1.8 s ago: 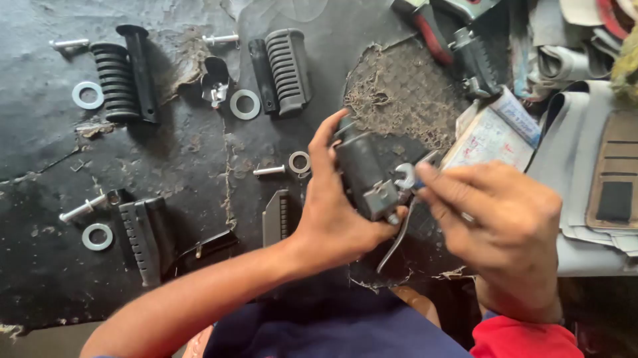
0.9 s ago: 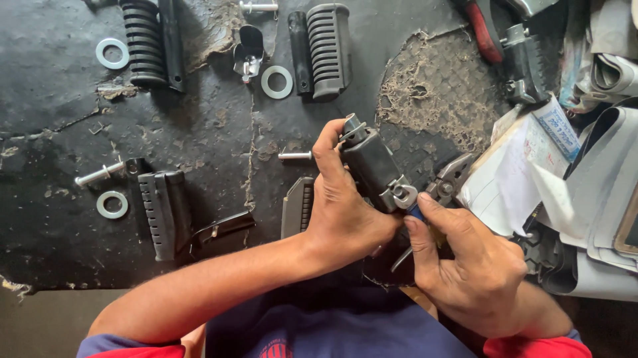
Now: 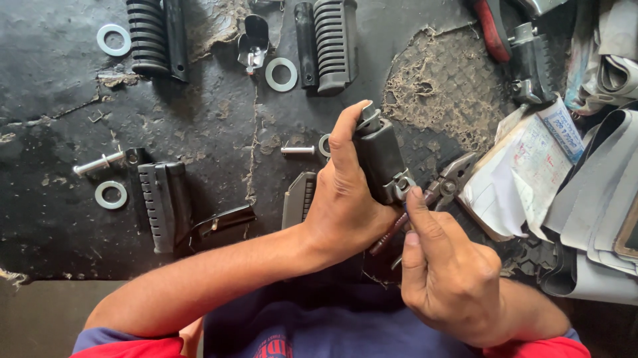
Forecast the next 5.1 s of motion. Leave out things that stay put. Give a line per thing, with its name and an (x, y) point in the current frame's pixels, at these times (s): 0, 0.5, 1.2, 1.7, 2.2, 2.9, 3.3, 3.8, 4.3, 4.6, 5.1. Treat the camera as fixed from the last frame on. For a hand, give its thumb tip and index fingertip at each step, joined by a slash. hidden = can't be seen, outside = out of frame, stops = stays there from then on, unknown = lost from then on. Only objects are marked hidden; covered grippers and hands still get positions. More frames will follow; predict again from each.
dark grey rubber footrest with metal core: (381, 156) (374, 158) (369, 152) (379, 149) (387, 160) (370, 152) (373, 149) (367, 150) (370, 152) (372, 153) (390, 166)
small wrench with blue and yellow tape: (411, 214) (404, 210) (400, 203) (414, 195) (427, 199) (408, 206) (410, 200) (447, 188) (402, 210) (407, 208) (456, 192)
bent metal bracket with stud: (399, 187) (394, 188) (390, 185) (390, 188) (395, 200) (385, 188) (387, 186) (385, 183) (384, 189) (386, 191) (399, 202)
small steel nut: (403, 183) (397, 184) (394, 183) (396, 183) (402, 193) (393, 182) (392, 180) (389, 177) (390, 184) (391, 186) (403, 197)
left hand: (413, 189)/(357, 100) (412, 189)/(348, 112) (406, 179)/(341, 115) (412, 194)/(361, 94) (420, 201)/(369, 103) (401, 185)/(341, 98) (412, 193)/(352, 95) (405, 181)/(341, 98) (396, 186)/(343, 101) (403, 185)/(348, 99) (411, 213)/(374, 109)
right hand: (415, 227)/(413, 187) (405, 218)/(407, 185) (402, 207)/(406, 179) (420, 205)/(414, 171) (429, 211)/(421, 184) (406, 210)/(411, 184) (414, 199)/(417, 168) (444, 192)/(453, 165) (397, 216)/(410, 189) (408, 210)/(417, 178) (478, 225)/(459, 196)

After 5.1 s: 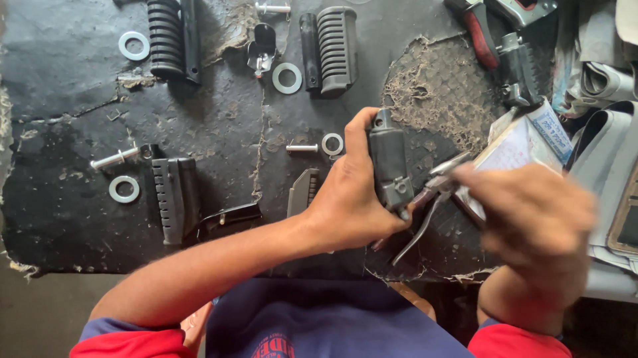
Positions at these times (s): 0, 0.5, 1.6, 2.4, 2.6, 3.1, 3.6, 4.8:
dark grey rubber footrest with metal core: (389, 159) (382, 151) (377, 151) (379, 149) (380, 149) (390, 156) (376, 145) (377, 143)
small wrench with blue and yellow tape: (451, 182) (413, 202) (411, 198) (413, 201) (413, 199) (421, 189) (424, 192) (455, 170)
bent metal bracket with stud: (398, 193) (391, 187) (389, 185) (388, 181) (389, 180) (393, 191) (389, 177) (389, 175)
small steel nut: (402, 188) (398, 182) (395, 178) (396, 177) (397, 175) (401, 182) (396, 172) (391, 167)
left hand: (410, 204)/(374, 107) (413, 195)/(364, 98) (410, 189)/(357, 99) (413, 196)/(359, 99) (413, 196)/(359, 100) (410, 207)/(376, 101) (392, 179)/(355, 91) (400, 182)/(361, 90)
right hand: (473, 213)/(453, 184) (412, 212)/(419, 184) (411, 209)/(418, 178) (410, 215)/(412, 184) (410, 212)/(415, 183) (438, 200)/(424, 161) (426, 194)/(434, 173) (457, 192)/(449, 166)

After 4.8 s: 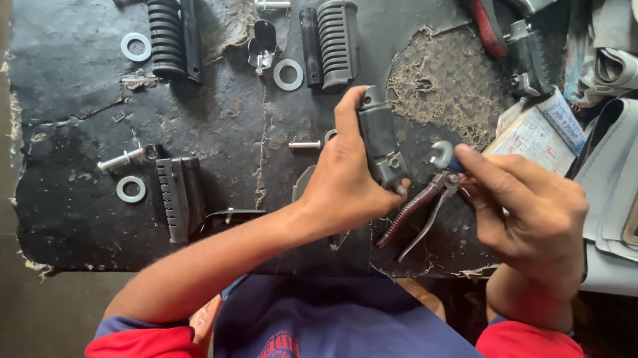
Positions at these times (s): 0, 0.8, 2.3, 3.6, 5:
dark grey rubber footrest with metal core: (380, 137) (372, 146) (377, 134) (394, 150) (393, 158)
small wrench with blue and yellow tape: (460, 164) (393, 209) (406, 181) (514, 247) (432, 196)
pliers with dark red handle: (430, 199) (430, 199) (430, 199) (474, 227) (531, 164)
bent metal bracket with stud: (392, 170) (387, 174) (390, 169) (398, 182) (399, 188)
small steel nut: (394, 162) hidden (397, 164) (400, 174) (405, 181)
left hand: (404, 177)/(362, 84) (387, 160)/(351, 109) (397, 161)/(352, 79) (408, 201)/(383, 90) (415, 191)/(375, 109)
right hand: (462, 186)/(453, 159) (389, 221)/(406, 184) (414, 184)/(412, 157) (467, 260)/(491, 228) (408, 185)/(418, 177)

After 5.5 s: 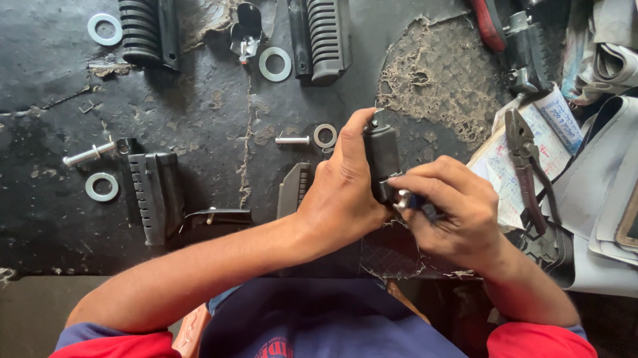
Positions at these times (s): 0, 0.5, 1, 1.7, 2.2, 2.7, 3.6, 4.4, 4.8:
dark grey rubber footrest with metal core: (383, 157) (384, 156) (381, 154) (381, 158) (383, 158) (382, 156) (394, 186) (399, 186) (393, 178)
small wrench with blue and yellow tape: (419, 204) (425, 196) (458, 143) stops
bent metal bracket with stud: (389, 189) (389, 187) (392, 184) (388, 187) (392, 187) (391, 185) (412, 206) (533, 155) (489, 167)
small steel nut: (395, 179) (397, 178) (395, 180) (396, 181) (424, 190) hidden hidden hidden hidden
left hand: (399, 195)/(366, 104) (400, 191)/(366, 103) (410, 207)/(367, 105) (395, 198)/(365, 106) (405, 206)/(368, 107) (404, 198)/(368, 106) (405, 247)/(386, 146) (409, 244)/(382, 142) (400, 232)/(385, 130)
right hand: (403, 200)/(398, 178) (398, 183)/(409, 177) (441, 135)/(456, 113) (396, 188)/(410, 179) (428, 188)/(439, 177) (404, 184)/(401, 155) (414, 178)/(410, 176) (516, 148)/(498, 150) (493, 137)/(485, 135)

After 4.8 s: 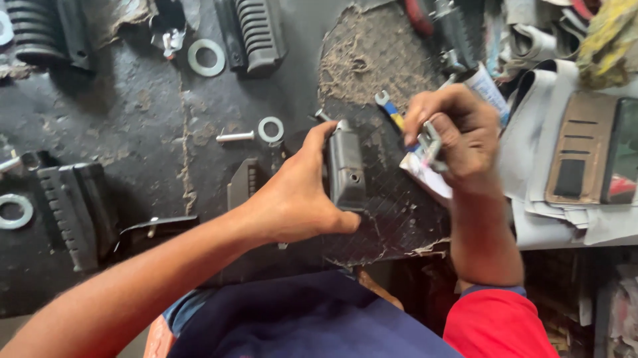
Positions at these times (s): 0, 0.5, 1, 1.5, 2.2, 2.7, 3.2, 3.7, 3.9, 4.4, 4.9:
dark grey rubber footrest with metal core: (346, 167) (328, 147) (339, 159) (337, 157) (337, 156) (344, 160) (342, 155) (329, 154) (330, 152) (350, 151) (292, 114)
bent metal bracket with stud: (431, 145) (374, 180) (363, 174) (366, 169) (362, 169) (366, 175) (373, 168) (349, 219) stops
small steel nut: hidden hidden hidden hidden (373, 148) (373, 163) (361, 159) (352, 155) (351, 155) (356, 157) (360, 160)
left hand: (358, 220)/(333, 121) (350, 198)/(315, 107) (366, 192)/(338, 121) (364, 190)/(347, 124) (362, 189)/(344, 122) (359, 190)/(350, 124) (383, 184)/(348, 128) (316, 120)/(332, 107) (318, 138)/(330, 103) (339, 181)/(373, 134) (279, 95)/(293, 47)
right hand: (431, 117)/(424, 116) (381, 156)/(384, 151) (368, 157)/(372, 153) (416, 146)/(396, 138) (379, 152)/(381, 141) (374, 173)/(383, 163) (386, 178)/(375, 155) (394, 213)/(362, 216) (382, 211)/(358, 215) (332, 196)/(324, 181) (356, 171)/(337, 148)

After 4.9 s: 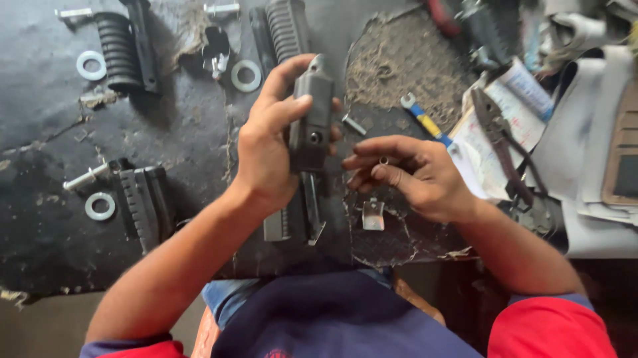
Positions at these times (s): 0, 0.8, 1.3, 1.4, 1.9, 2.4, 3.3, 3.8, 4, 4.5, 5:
dark grey rubber footrest with metal core: (312, 117) (325, 139) (329, 138) (330, 138) (333, 142) (338, 147) (369, 164) (368, 178) (372, 183) (377, 189) (358, 183)
left hand: (299, 101)/(313, 59) (308, 116)/(332, 88) (315, 119)/(333, 87) (316, 119)/(335, 90) (319, 122)/(336, 95) (321, 123)/(345, 100) (362, 173)/(369, 118) (365, 197)/(367, 127) (366, 203)/(372, 139) (373, 209)/(385, 153) (362, 197)/(371, 171)
right hand: (377, 170)/(359, 148) (405, 163)/(393, 142) (388, 216)/(392, 204) (386, 213)/(390, 198) (376, 218)/(379, 203) (468, 183)/(452, 154) (394, 156)/(372, 143) (397, 190)/(385, 158) (401, 195)/(389, 163) (407, 203)/(402, 174) (375, 204)/(349, 170)

